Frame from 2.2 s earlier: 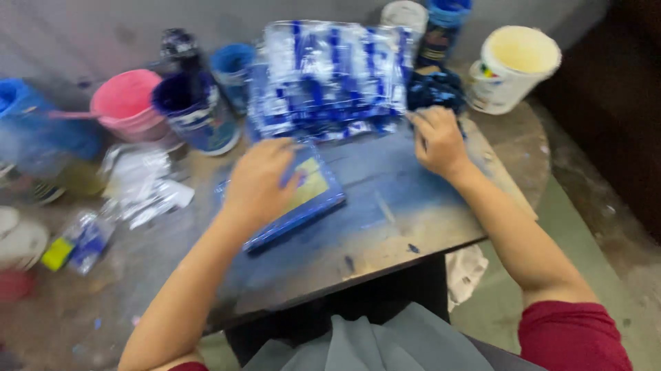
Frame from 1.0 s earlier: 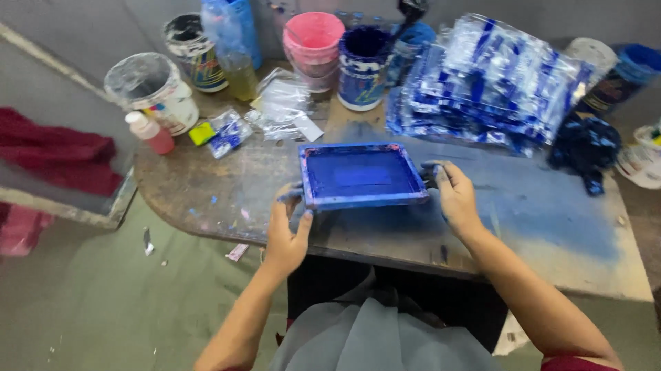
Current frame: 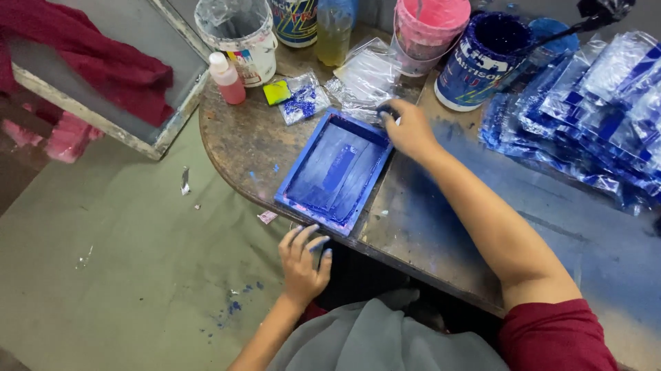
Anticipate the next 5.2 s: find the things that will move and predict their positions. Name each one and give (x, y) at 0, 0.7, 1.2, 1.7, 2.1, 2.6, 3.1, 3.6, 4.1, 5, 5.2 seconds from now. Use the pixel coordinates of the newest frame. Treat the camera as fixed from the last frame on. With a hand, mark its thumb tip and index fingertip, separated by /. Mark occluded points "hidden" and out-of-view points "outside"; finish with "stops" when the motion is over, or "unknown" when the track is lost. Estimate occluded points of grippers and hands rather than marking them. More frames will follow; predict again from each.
clear plastic bag: (368, 75) (366, 77) (375, 70) (423, 73) (524, 193) (483, 199) (479, 198) (499, 205) stops
left hand: (330, 252)/(325, 238) (355, 114)/(351, 89) (359, 61)/(351, 62) (414, 55)/(396, 44) (465, 145)/(462, 139) (443, 158)/(461, 139) (446, 173)/(456, 167) (437, 158)/(445, 149) (434, 152)/(439, 148) stops
right hand: (383, 112)/(380, 108) (379, 85)/(378, 80) (370, 80)/(379, 41) (461, 94)/(462, 85) (616, 208)/(611, 177) (577, 222)/(571, 193) (562, 213)/(561, 187) (595, 228)/(588, 203) (596, 212)/(590, 200) (579, 233)/(588, 196) (579, 234)/(588, 198)

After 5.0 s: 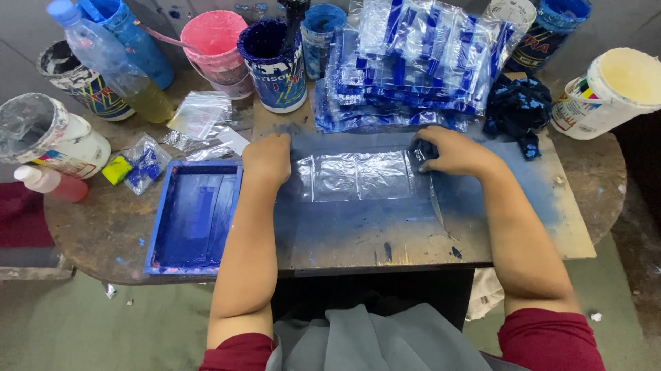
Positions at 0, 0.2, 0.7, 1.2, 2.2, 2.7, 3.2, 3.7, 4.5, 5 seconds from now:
small blue screen-printing frame: (197, 216) (197, 216) (197, 216) (197, 216) (197, 216) (197, 216) (203, 217) (289, 180) (407, 159) (413, 145)
clear plastic bag: (357, 175) (358, 175) (356, 178) (354, 183) (349, 191) (317, 208) (333, 185) stops
left hand: (276, 157)/(282, 151) (276, 157)/(284, 151) (278, 156)/(284, 151) (279, 158)/(285, 151) (288, 154)/(295, 162) (207, 273)/(168, 224) (190, 274)/(142, 246) (271, 256)/(250, 226) (367, 210)/(366, 221) (365, 211)/(350, 151)
right hand: (416, 169)/(414, 134) (416, 170)/(414, 136) (420, 160)/(420, 135) (418, 170)/(416, 139) (414, 144)/(414, 140) (338, 160)/(333, 153) (249, 163)/(253, 155) (348, 116)/(332, 114) (471, 111)/(453, 101) (476, 101)/(471, 78)

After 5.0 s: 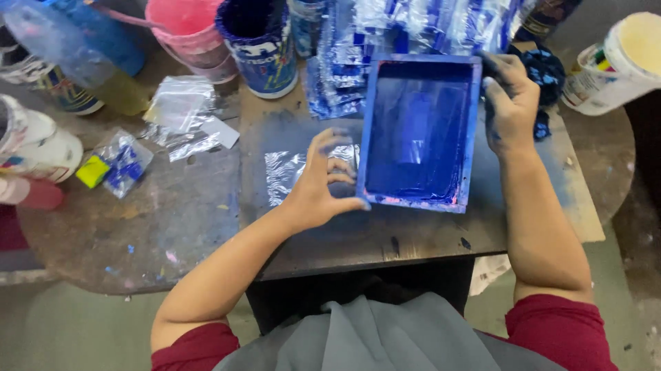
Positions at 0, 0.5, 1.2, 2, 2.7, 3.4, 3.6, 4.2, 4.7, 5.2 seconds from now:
small blue screen-printing frame: (419, 133) (405, 159) (377, 160) (341, 137) (334, 129) (350, 131) (355, 127) (330, 123) (324, 111) (371, 162)
yellow squeegee: (92, 171) (92, 171) (92, 171) (107, 174) (103, 147) (137, 142) (142, 136) (374, 71) (439, 87) (427, 111)
small plastic packet smeared with blue ink: (124, 163) (124, 163) (124, 163) (140, 169) (154, 175) (197, 150) stops
left hand: (369, 207)/(351, 143) (358, 178)/(345, 150) (354, 143)/(343, 118) (323, 131)/(319, 100) (337, 134)/(332, 105) (335, 136)/(326, 114) (323, 136)/(314, 117) (302, 122)/(292, 100) (271, 114)/(267, 90) (328, 152)/(326, 126)
right hand: (486, 79)/(481, 53) (452, 102)/(450, 70) (328, 138)/(304, 136) (128, 183)/(111, 169) (105, 159)/(92, 147) (123, 129)/(125, 128) (128, 121)/(133, 120) (397, 60)/(385, 45) (456, 78)/(449, 69) (440, 116)/(428, 92)

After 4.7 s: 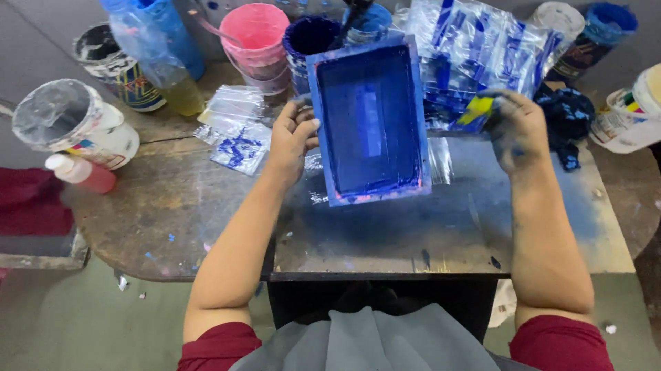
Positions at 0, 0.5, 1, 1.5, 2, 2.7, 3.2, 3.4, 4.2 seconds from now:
small blue screen-printing frame: (370, 121) (406, 173) (410, 177) (410, 180) (412, 179) (413, 181) (409, 183) (408, 182) (403, 191)
clear plastic bag: (436, 163) (436, 163) (436, 163) (341, 173) (338, 157) (316, 147) stops
yellow squeegee: (476, 109) (470, 128) (452, 135) (451, 130) (449, 130) (447, 131) (441, 134) (439, 134) (428, 140)
small plastic packet smeared with blue ink: (241, 148) (241, 148) (241, 148) (241, 148) (241, 148) (241, 148) (245, 154) (231, 151) (177, 167)
left hand: (318, 120)/(316, 99) (366, 160)/(365, 138) (369, 166)/(360, 149) (333, 162)/(340, 159) (310, 143)/(298, 141) (227, 134)/(224, 126) (232, 129)/(222, 131) (210, 130)/(209, 131) (287, 142)/(263, 123)
right hand: (493, 103)/(486, 95) (478, 133)/(468, 112) (460, 137)/(451, 120) (467, 126)/(455, 113) (466, 126)/(455, 114) (464, 127)/(455, 114) (458, 129)/(448, 116) (456, 128)/(448, 116) (445, 134)/(436, 122)

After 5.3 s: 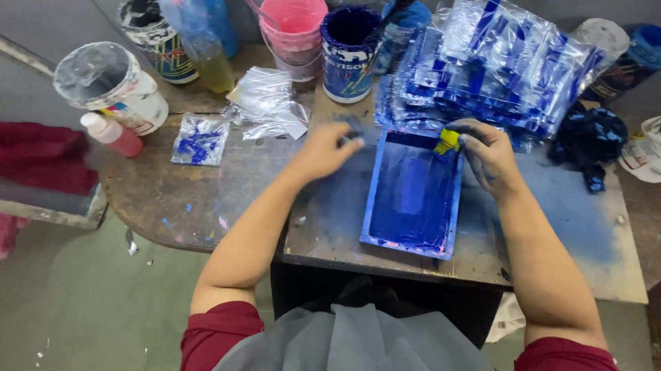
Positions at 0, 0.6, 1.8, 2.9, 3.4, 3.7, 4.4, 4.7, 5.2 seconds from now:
small blue screen-printing frame: (413, 192) (413, 186) (412, 178) (402, 146) (414, 149) (413, 145) (400, 138) (393, 135) (382, 128)
yellow squeegee: (446, 141) (449, 140) (424, 138) (367, 197) (433, 111) (445, 110) (424, 131) (418, 140) (404, 161)
left hand: (365, 140)/(355, 138) (377, 155)/(371, 143) (381, 149)/(377, 139) (359, 128)/(358, 107) (374, 144)/(367, 110) (372, 143)/(365, 111) (361, 136)/(352, 107) (354, 132)/(345, 104) (343, 122)/(336, 99)
right hand: (457, 138)/(451, 128) (453, 149)/(456, 123) (427, 143)/(427, 137) (374, 202)/(365, 194) (452, 115)/(443, 109) (468, 112)/(458, 108) (453, 136)/(433, 130) (444, 145)/(426, 140) (423, 164)/(409, 161)

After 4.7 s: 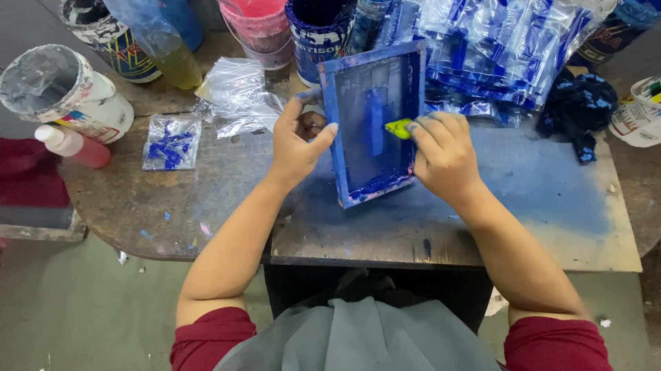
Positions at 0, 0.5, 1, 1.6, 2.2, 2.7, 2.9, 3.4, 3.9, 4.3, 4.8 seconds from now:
small blue screen-printing frame: (374, 124) (362, 118) (379, 126) (360, 112) (348, 105) (348, 104) (348, 104) (345, 104) (342, 109) (369, 136) (369, 137)
yellow squeegee: (400, 128) (388, 150) (413, 108) (403, 135) (391, 138) (391, 134) (389, 140) (366, 166) (392, 148) (389, 115) (368, 93)
left hand: (333, 125)/(321, 95) (320, 114)/(309, 90) (338, 134)/(322, 100) (331, 128)/(310, 96) (331, 133)/(310, 118) (332, 135)/(311, 122) (333, 135)/(310, 121) (331, 132)/(307, 121) (312, 116)/(295, 102) (328, 120)/(316, 113) (331, 119)/(320, 113)
right hand: (428, 132)/(409, 127) (407, 153)/(393, 150) (423, 116)/(418, 106) (413, 141)/(412, 136) (401, 144)/(402, 139) (402, 140)/(401, 137) (398, 145)/(399, 142) (374, 173)/(374, 166) (401, 151)/(398, 146) (396, 118)/(395, 112) (381, 102)/(380, 96)

